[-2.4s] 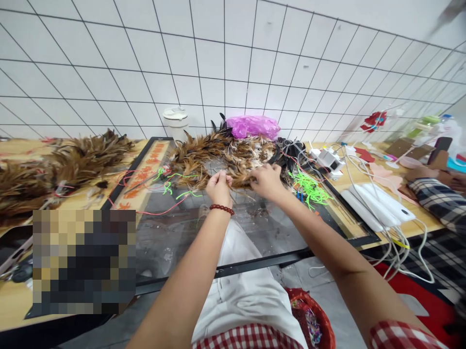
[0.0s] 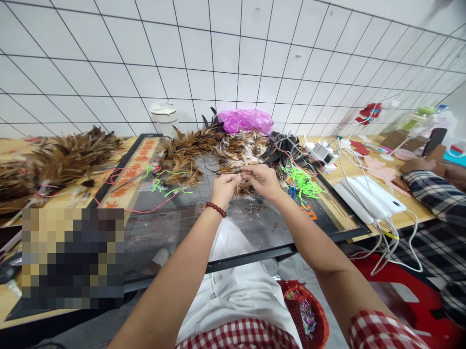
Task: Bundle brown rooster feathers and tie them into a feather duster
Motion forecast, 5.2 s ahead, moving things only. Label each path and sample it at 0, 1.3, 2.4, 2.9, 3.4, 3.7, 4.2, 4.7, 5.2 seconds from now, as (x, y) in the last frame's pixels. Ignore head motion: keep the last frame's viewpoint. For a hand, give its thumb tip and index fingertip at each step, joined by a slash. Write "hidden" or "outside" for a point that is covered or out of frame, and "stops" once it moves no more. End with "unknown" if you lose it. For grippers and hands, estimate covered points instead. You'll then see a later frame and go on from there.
small bunch of brown feathers: (237, 181) (233, 179) (226, 178) (239, 183) (227, 178) (224, 178) (225, 177) (231, 182) (238, 185)
brown feather with pale base: hidden hidden hidden hidden hidden hidden (251, 171) (245, 186) (243, 180)
left hand: (245, 176)/(243, 177) (236, 170)/(235, 169) (228, 166)/(229, 170) (244, 178)/(246, 182) (229, 169)/(230, 172) (224, 167)/(226, 170) (226, 166)/(228, 171) (236, 170)/(236, 173) (244, 176)/(243, 180)
right hand: (245, 175)/(240, 170) (238, 176)/(239, 178) (253, 180)/(250, 182) (248, 178)/(243, 179) (252, 178)/(248, 180) (254, 196)/(250, 187) (256, 170)/(252, 170) (250, 178)/(250, 179) (247, 177)/(247, 177)

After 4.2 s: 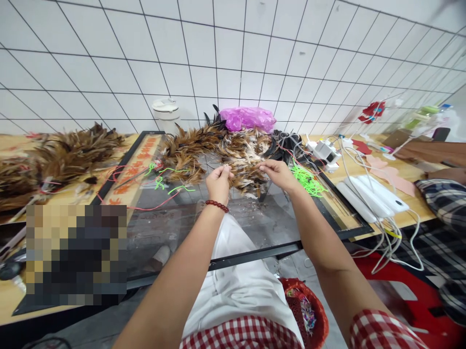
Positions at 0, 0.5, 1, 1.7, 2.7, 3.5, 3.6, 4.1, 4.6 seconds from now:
small bunch of brown feathers: (228, 175) (234, 180) (241, 183) (242, 183) (243, 183) (232, 177) (232, 177) (227, 176) (228, 175)
brown feather with pale base: (254, 170) (248, 185) (246, 178) hidden hidden hidden hidden hidden hidden
left hand: (230, 164)/(231, 169) (240, 168)/(239, 171) (247, 174)/(246, 179) (250, 177)/(248, 180) (251, 176)/(250, 181) (236, 166)/(235, 171) (235, 166)/(233, 171) stops
right hand: (259, 168)/(255, 168) (254, 176)/(253, 177) (250, 175)/(250, 175) (252, 179)/(247, 181) (248, 176)/(248, 178) (251, 184)/(249, 183) (251, 185)/(248, 183) (255, 176)/(250, 177) (254, 177)/(251, 179)

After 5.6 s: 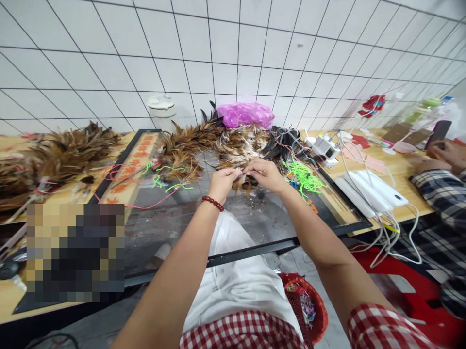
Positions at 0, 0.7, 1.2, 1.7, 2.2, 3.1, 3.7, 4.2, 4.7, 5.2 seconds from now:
small bunch of brown feathers: (238, 177) (238, 178) (241, 177) (242, 179) (234, 172) (220, 171) (230, 172) (229, 172) (239, 176) (240, 175)
left hand: (245, 170)/(242, 174) (244, 170)/(243, 177) (247, 171)/(246, 177) (250, 175)/(248, 180) (237, 164)/(237, 170) (218, 157)/(221, 165) (233, 166)/(236, 170) (230, 162)/(233, 169) (246, 169)/(244, 179) (245, 169)/(244, 176)
right hand: (248, 172)/(243, 174) (246, 170)/(240, 168) (246, 169)/(244, 171) (246, 173)/(243, 174) (249, 166)/(247, 166) (248, 175)/(244, 171) (248, 170)/(243, 168) (246, 170)/(245, 173) (247, 166)/(246, 168) (248, 165)/(244, 164)

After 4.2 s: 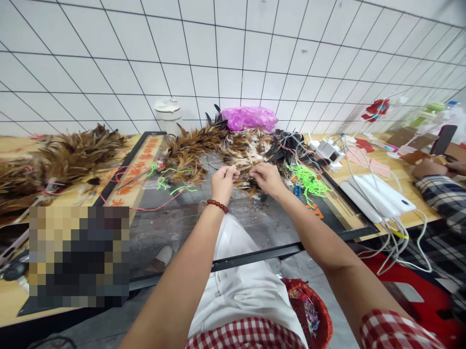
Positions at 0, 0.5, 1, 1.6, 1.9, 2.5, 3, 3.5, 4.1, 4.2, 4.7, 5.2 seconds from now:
small bunch of brown feathers: (233, 174) (244, 179) (244, 178) (246, 178) (246, 179) (246, 178) (244, 181) (242, 177) (243, 178) (244, 178) (249, 184) (225, 174)
left hand: (235, 165)/(238, 172) (251, 172)/(249, 182) (250, 172)/(249, 178) (253, 172)/(252, 178) (252, 172)/(249, 182) (253, 172)/(250, 180) (251, 174)/(250, 181) (246, 170)/(247, 177) (248, 169)/(247, 177) (248, 169)/(248, 177) (255, 174)/(256, 180) (222, 158)/(226, 168)
right hand: (251, 173)/(249, 176) (252, 169)/(251, 171) (252, 168)/(249, 166) (252, 170)/(248, 168) (250, 173)/(249, 171) (252, 172)/(245, 167) (256, 164)/(257, 170) (251, 173)/(247, 169) (251, 177)/(241, 164) (251, 175)/(241, 165) (251, 171)/(252, 175) (257, 165)/(252, 165)

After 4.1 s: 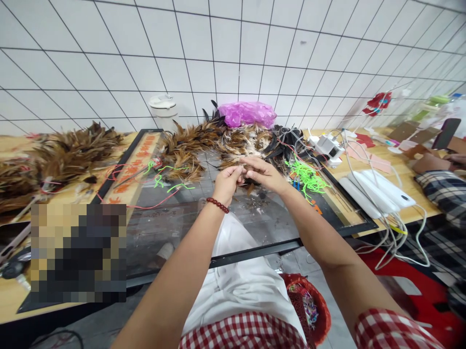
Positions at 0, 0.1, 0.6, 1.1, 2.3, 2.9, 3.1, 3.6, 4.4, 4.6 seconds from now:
small bunch of brown feathers: (240, 174) (242, 175) (246, 181) (222, 172) (224, 173) (214, 173) (215, 172) (221, 171) (224, 172) (235, 174)
brown feather with white fluff: hidden hidden hidden hidden hidden hidden hidden hidden (252, 152) (246, 165)
left hand: (245, 166)/(244, 174) (246, 166)/(245, 174) (253, 171)/(253, 177) (219, 155)/(223, 165) (223, 160)/(226, 167) (204, 159)/(210, 166) (208, 159)/(214, 166) (218, 159)/(223, 167) (222, 160)/(226, 167) (240, 163)/(240, 169)
right hand: (248, 173)/(238, 161) (248, 172)/(238, 162) (248, 168)/(250, 172) (255, 162)/(250, 161) (248, 162)/(245, 162) (242, 154)/(240, 153) (251, 159)/(249, 156) (252, 171)/(250, 172) (256, 162)/(257, 165) (251, 163)/(253, 166)

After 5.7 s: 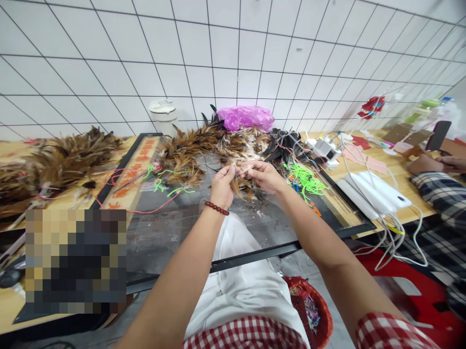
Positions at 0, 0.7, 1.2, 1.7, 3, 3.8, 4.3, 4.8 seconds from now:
small bunch of brown feathers: (234, 177) (231, 172) (239, 177) (240, 177) (244, 180) (231, 176) (227, 175) (226, 175)
left hand: (237, 165)/(239, 170) (234, 166)/(236, 169) (245, 168)/(245, 174) (245, 169)/(244, 174) (248, 169)/(250, 173) (234, 164)/(235, 172) (230, 163)/(232, 171) (228, 165)/(231, 172)
right hand: (249, 173)/(242, 165) (249, 169)/(248, 173) (244, 170)/(243, 173) (245, 169)/(238, 165) (249, 168)/(251, 172) (246, 185)/(251, 185) (251, 166)/(254, 168) (248, 178)/(249, 176)

